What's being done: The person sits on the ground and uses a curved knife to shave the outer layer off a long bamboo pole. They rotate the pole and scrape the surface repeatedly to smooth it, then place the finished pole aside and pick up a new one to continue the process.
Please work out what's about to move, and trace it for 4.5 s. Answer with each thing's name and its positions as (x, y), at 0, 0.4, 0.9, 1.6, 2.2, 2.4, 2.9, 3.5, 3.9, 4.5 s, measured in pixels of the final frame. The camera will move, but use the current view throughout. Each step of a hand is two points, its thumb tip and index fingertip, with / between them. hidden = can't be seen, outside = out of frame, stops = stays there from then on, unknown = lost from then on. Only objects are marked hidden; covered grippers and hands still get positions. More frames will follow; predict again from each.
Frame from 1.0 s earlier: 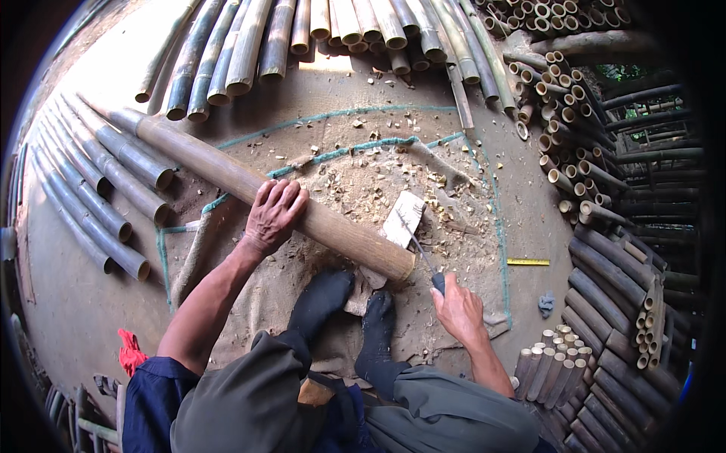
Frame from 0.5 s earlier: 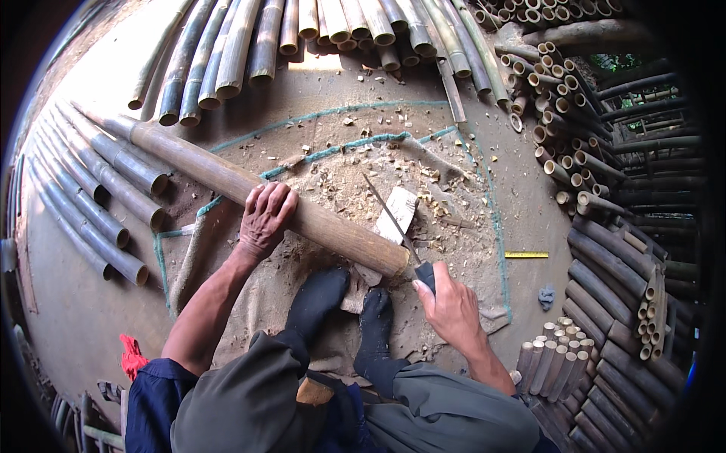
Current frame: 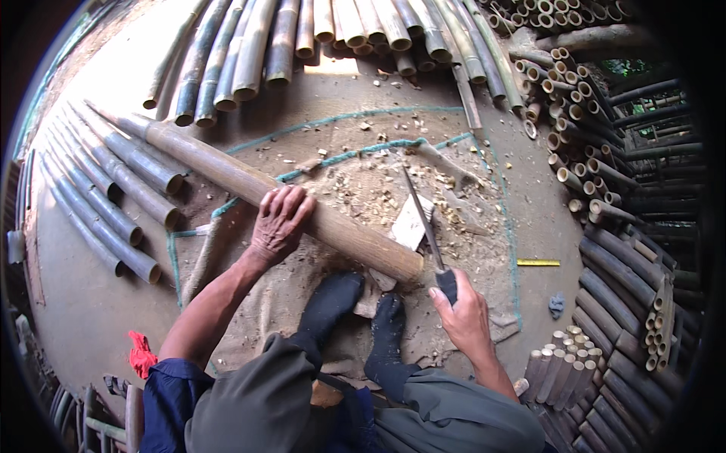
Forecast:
long brown bamboo pole: (247, 185) (233, 171) (259, 210) (305, 294) (300, 283) (313, 264) (345, 262) (341, 257) stops
curved knife with dark handle: (431, 238) (388, 239) (507, 227) (518, 212) (523, 195) (541, 178) (478, 227) (410, 247) (488, 222) (479, 228)
pale wooden block: (410, 228) (410, 228) (410, 228) (410, 228) (382, 205) (407, 206) stops
left hand: (299, 225)/(314, 198) (253, 191)/(261, 172) (298, 243)/(307, 214) (392, 257)/(388, 217) (376, 211)/(359, 166) (281, 293)/(279, 243) (307, 293)/(303, 259) (340, 271)/(321, 251) (339, 275)/(321, 250) (341, 275)/(338, 238)
right hand: (436, 293)/(450, 284) (406, 282)/(423, 258) (476, 269)/(489, 254) (489, 251)/(498, 238) (485, 233)/(496, 223) (510, 215)/(520, 209) (478, 262)/(472, 263) (432, 276)/(446, 272) (465, 255)/(471, 259) (475, 261)/(480, 265)

